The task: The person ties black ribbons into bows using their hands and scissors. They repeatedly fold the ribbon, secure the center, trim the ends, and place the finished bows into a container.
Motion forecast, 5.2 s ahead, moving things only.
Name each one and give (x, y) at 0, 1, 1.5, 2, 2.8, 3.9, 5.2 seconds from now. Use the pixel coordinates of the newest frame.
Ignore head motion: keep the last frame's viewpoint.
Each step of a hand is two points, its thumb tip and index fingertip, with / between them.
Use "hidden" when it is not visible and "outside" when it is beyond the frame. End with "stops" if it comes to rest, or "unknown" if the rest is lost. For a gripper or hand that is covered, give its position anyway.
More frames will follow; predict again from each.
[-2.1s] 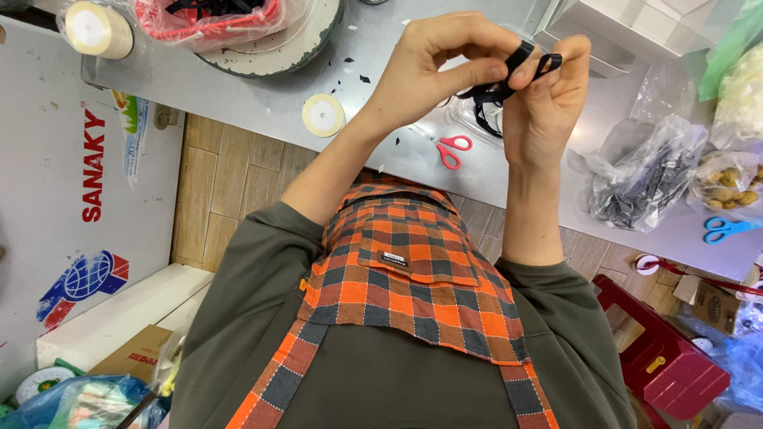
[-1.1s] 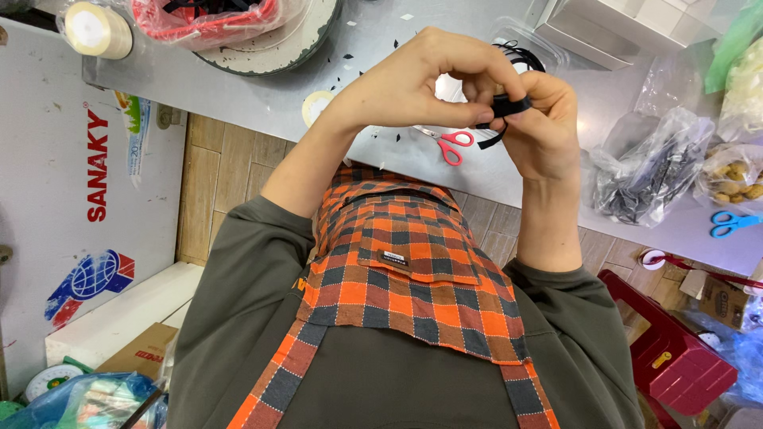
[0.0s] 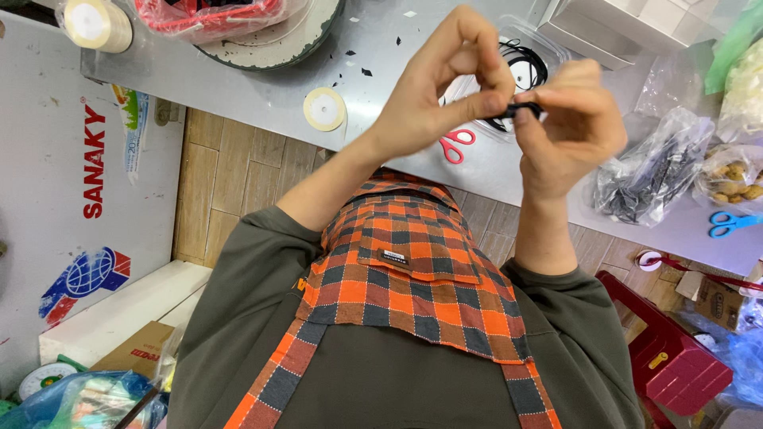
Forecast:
black ribbon bow: (520, 110) (500, 71) (499, 78) (507, 81) (550, 80) (509, 105) (502, 95)
left hand: (501, 106)/(485, 71) (466, 52)/(471, 51) (504, 92)/(492, 38) (506, 101)/(484, 40) (493, 111)/(512, 49) (493, 92)/(508, 71) (486, 81)/(500, 69)
right hand: (520, 109)/(544, 98) (556, 94)/(561, 88) (557, 87)/(566, 84) (506, 106)/(520, 75) (553, 86)/(559, 94) (505, 99)/(520, 109) (514, 90)/(516, 66)

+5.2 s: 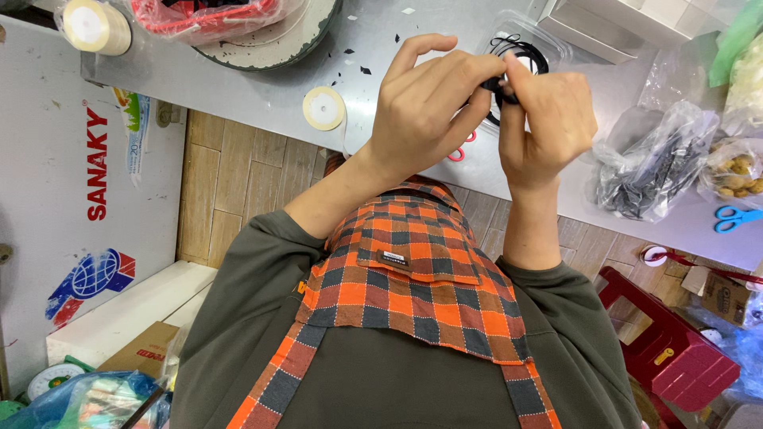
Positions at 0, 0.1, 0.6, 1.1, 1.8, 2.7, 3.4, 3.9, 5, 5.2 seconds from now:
black ribbon bow: (500, 91) (499, 90) (511, 108) (519, 108) (503, 104) (490, 104) (489, 108) (482, 108) (495, 72) (495, 74)
left hand: (483, 77)/(496, 64) (485, 80)/(497, 64) (480, 87)/(483, 80) (496, 125)/(492, 58) (475, 90)/(496, 70) (462, 89)/(456, 96) (463, 96)/(451, 97) (455, 87)/(456, 51) (480, 90)/(478, 84) (471, 104)/(486, 96)
right hand: (512, 86)/(513, 60) (512, 87)/(516, 67) (537, 98)/(555, 89) (547, 92)/(575, 96) (521, 90)/(549, 99) (515, 99)/(535, 125) (511, 95)/(542, 130) (500, 127)/(513, 82) (502, 85)/(503, 88) (508, 85)/(510, 85)

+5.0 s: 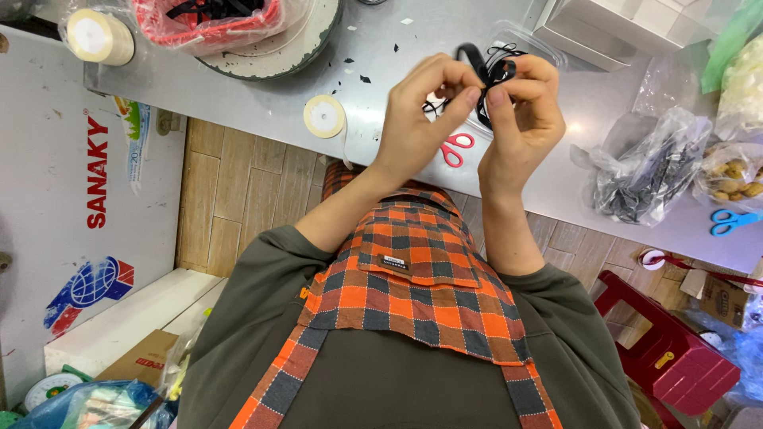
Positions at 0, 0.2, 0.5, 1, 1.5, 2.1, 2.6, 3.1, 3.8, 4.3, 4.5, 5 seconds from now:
black ribbon bow: (488, 79) (488, 80) (489, 80) (503, 76) (477, 49) (457, 35) (451, 32) (395, 27) (391, 26) hidden hidden hidden
red-handled scissors: (451, 145) (451, 145) (451, 145) (451, 145) (447, 145) (444, 156) (471, 140) (435, 135) (411, 128) (432, 139) (423, 161) (418, 157)
black ribbon strand on white spool: hidden hidden hidden hidden (422, 108) (422, 108) (422, 108) (422, 108) (422, 108) (422, 108) (350, 92) (441, 92)
left hand: (474, 96)/(472, 90) (466, 109)/(480, 102) (454, 89)/(462, 54) (485, 123)/(488, 76) (461, 102)/(446, 77) (440, 72)/(433, 63) (433, 102)/(445, 53) (401, 110)/(404, 57) (388, 119)/(396, 52) unknown
right hand: (495, 91)/(496, 94) (501, 91)/(503, 91) (506, 87)/(515, 83) (520, 76)/(526, 66) (443, 170)/(442, 147) (447, 172)/(448, 151) (469, 179)/(466, 133) (438, 165)/(436, 134) (418, 162)/(414, 127) (434, 160)/(433, 130) (432, 167)/(431, 147) (435, 108)/(444, 100)

